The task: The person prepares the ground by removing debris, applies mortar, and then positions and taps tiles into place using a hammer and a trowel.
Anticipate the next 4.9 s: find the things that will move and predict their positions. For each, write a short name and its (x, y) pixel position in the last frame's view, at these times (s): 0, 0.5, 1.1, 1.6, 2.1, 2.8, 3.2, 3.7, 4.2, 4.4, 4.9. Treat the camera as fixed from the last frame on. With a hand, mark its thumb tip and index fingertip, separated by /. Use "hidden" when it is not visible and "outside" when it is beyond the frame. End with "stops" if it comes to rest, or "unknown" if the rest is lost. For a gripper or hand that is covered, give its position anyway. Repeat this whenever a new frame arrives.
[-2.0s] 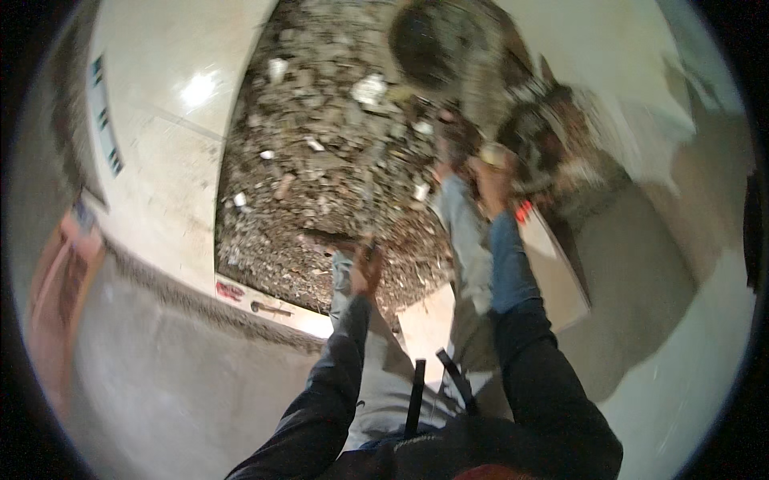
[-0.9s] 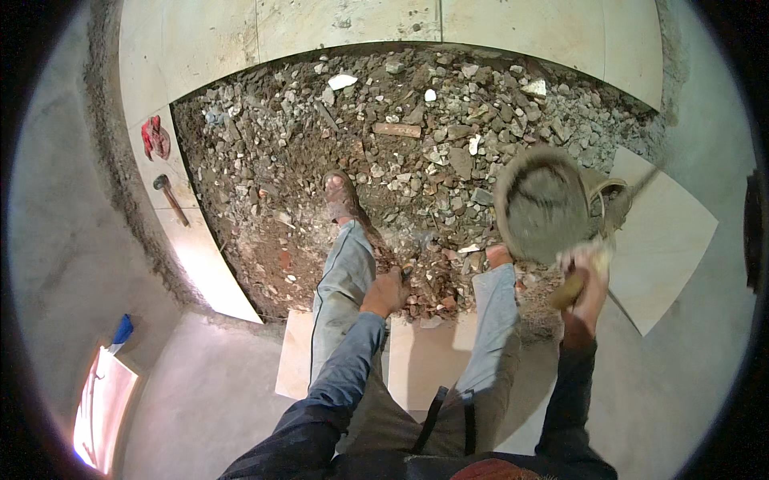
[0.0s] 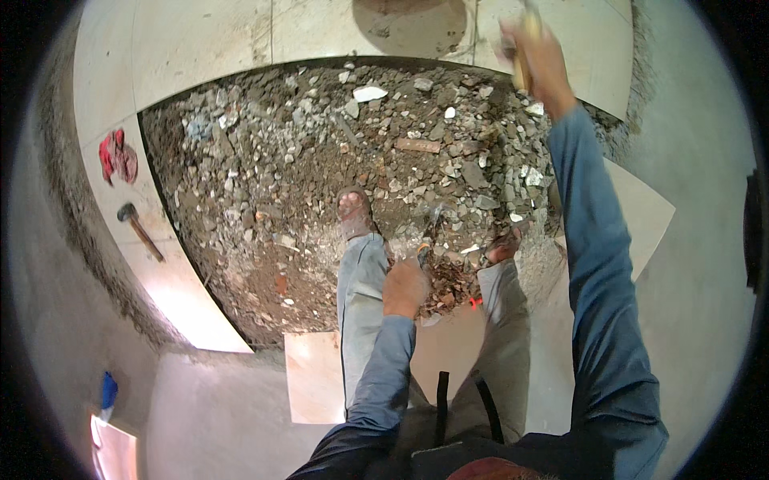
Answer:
large mortar bucket with wire handle: (476, 55) outside stops
wooden-handled trowel: (526, 30) (518, 187) (525, 173) (527, 178) (524, 180) (530, 180) (524, 186) stops
claw hammer with orange and black handle: (425, 246) (388, 226) (443, 181) (462, 150) (459, 147) (482, 139) (494, 143) (496, 113) (477, 110) (488, 126) (493, 112)
left hand: (423, 269)/(413, 266) (381, 239)/(389, 207) (428, 161)/(457, 146) (477, 51)/(484, 33) (473, 30)/(476, 10) (460, 41)/(468, 25) (402, 50)/(413, 24) (392, 46)/(401, 23) (396, 48)/(405, 24) (396, 46)/(406, 23) (399, 44)/(400, 27)
right hand: (509, 25)/(511, 29) (513, 203)/(515, 207) (525, 173)/(484, 168) (509, 175)/(502, 170) (508, 168)/(494, 164) (523, 187)/(511, 188) (505, 193)/(502, 196) (520, 151)/(513, 155) (492, 150)/(488, 136) (503, 175)/(501, 164) (507, 155)/(504, 148)

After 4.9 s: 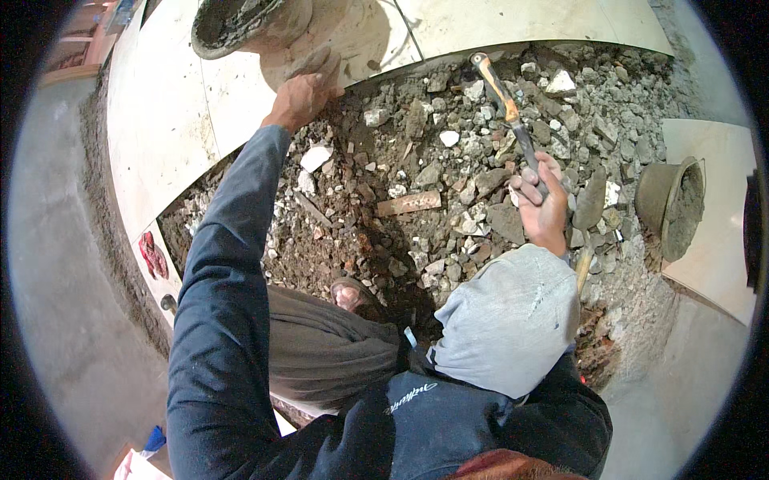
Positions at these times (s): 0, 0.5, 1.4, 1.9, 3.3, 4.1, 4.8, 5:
large mortar bucket with wire handle: (249, 24) (249, 24) (249, 24) (249, 24) (249, 24) (231, 35) (152, 115) (152, 115)
claw hammer with orange and black handle: (514, 120) (499, 115) (520, 153) (523, 182) (476, 185) stops
black rubber mallet with wooden handle: (169, 305) (169, 305) (169, 305) hidden (180, 307) (179, 310) (183, 309) (181, 257)
left hand: (336, 84)/(332, 65) (337, 86)/(322, 85) (372, 85)/(369, 73) (292, 123)/(282, 123) (196, 317)/(194, 325) (194, 330)/(192, 335) (210, 319)/(203, 321) (223, 284)/(214, 275)
right hand: (547, 171)/(541, 163) (529, 170)/(525, 164) (533, 214)/(532, 198) (556, 225)/(557, 205) outside (245, 38)/(248, 38) (326, 175)/(336, 167) (333, 168)/(349, 166)

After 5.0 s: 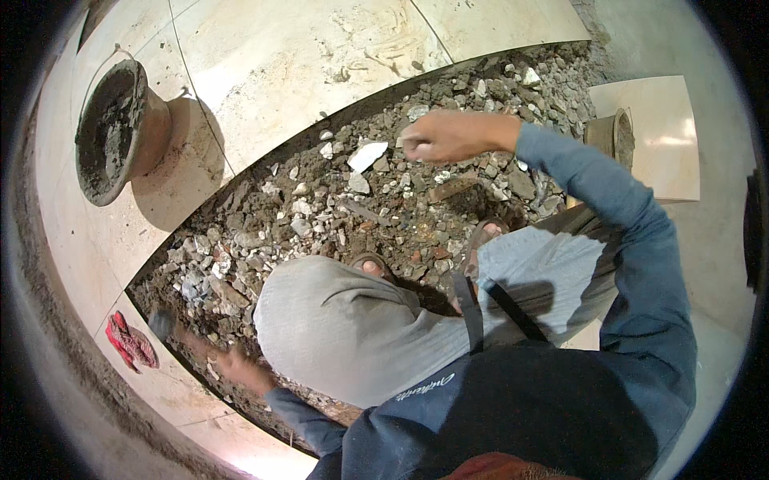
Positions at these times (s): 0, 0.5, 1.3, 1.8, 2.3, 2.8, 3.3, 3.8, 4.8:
wooden-handled trowel: (568, 162) (568, 162) (568, 162) (568, 162) (568, 162) (568, 162) (568, 162) (553, 172) outside
black rubber mallet with wooden handle: (177, 332) (469, 43) (448, 144) (460, 97) (419, 66) (440, 26) hidden hidden (504, 195)
left hand: (237, 349)/(219, 343) (347, 166)/(334, 151) (250, 171)/(220, 141) (250, 171)/(222, 141) (258, 170)/(226, 145) (255, 168)/(223, 140) (244, 174)/(218, 142) (226, 185)/(215, 170) (224, 113)/(200, 104)
right hand: (416, 158)/(419, 157) (447, 114)/(439, 114) (489, 144)/(492, 126) (492, 115)/(496, 100) (482, 94)/(486, 79) (485, 53)/(496, 44) (529, 224)/(535, 217) (549, 207)/(562, 204) outside

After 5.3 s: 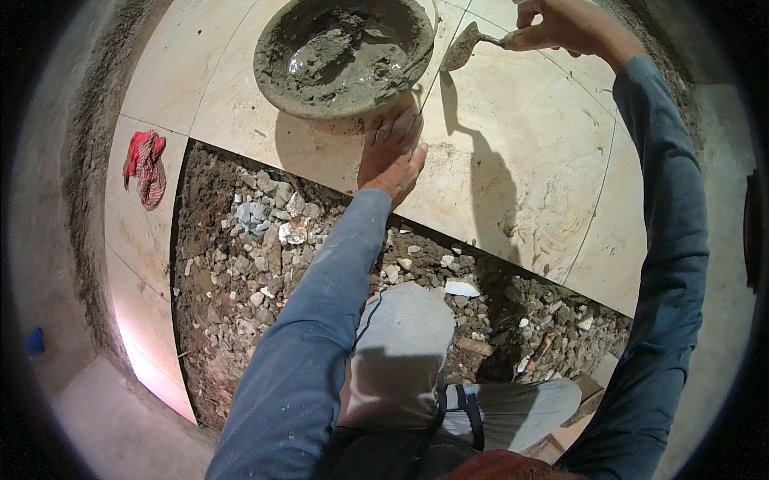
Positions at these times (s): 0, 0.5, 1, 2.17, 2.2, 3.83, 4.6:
wooden-handled trowel: (472, 44) (473, 61) (473, 65) (644, 171) (641, 176) (577, 287) (601, 296)
left hand: (425, 149)/(418, 117) (423, 150)/(417, 118) (422, 150)/(417, 119) (397, 148)/(393, 127) (396, 148)/(392, 128) (409, 133)/(394, 118) (364, 140)/(371, 120)
right hand: (514, 47)/(540, 38) (516, 61)/(534, 61) (516, 74)/(530, 67) (648, 219)/(655, 219) (649, 220)/(656, 218) (602, 332)/(604, 318) (598, 364)/(614, 341)

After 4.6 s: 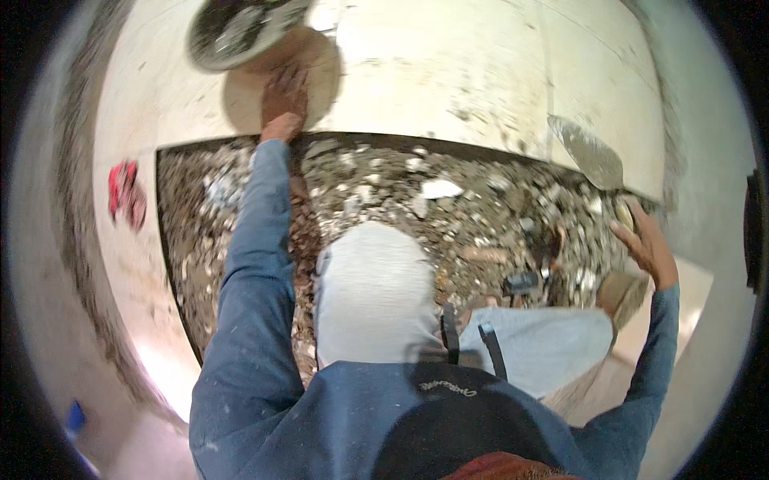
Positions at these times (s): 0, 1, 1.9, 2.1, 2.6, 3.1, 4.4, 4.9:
wooden-handled trowel: (595, 162) (360, 51) (333, 18) (338, 18) (346, 22) (343, 25) (601, 266) (600, 263)
left hand: (302, 90)/(302, 71) (291, 91)/(289, 72) (290, 90)/(290, 70) (291, 91)/(290, 72) (287, 92)/(287, 73) (290, 93)/(288, 74) (314, 121)/(303, 98) (323, 133)/(319, 95)
right hand: (620, 223)/(626, 194) (420, 50)/(407, 36) (384, 14)/outside (389, 7)/outside (382, 15)/(389, 12) (396, 21)/(397, 13) (580, 290)/(593, 294) (553, 271)/(554, 265)

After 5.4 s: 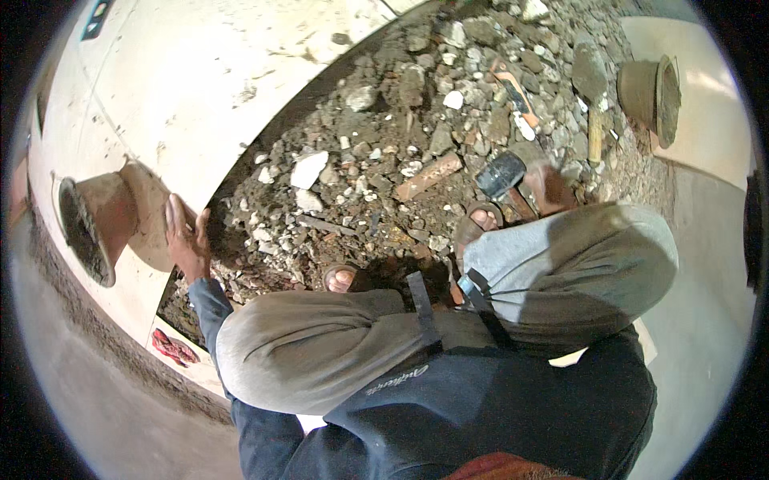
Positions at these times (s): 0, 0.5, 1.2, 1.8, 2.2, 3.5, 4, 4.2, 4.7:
black rubber mallet with wooden handle: (506, 182) (464, 88) (378, 104) (363, 145) (370, 187) (374, 74) (186, 91) outside (360, 93)
right hand: (527, 175)/(532, 167) (504, 121)/(504, 98) (445, 109)/(434, 83) (418, 127)/(423, 106) (421, 131)/(406, 111) (432, 83)/(448, 57) (264, 51)/(267, 25) outside (467, 52)/(460, 17)

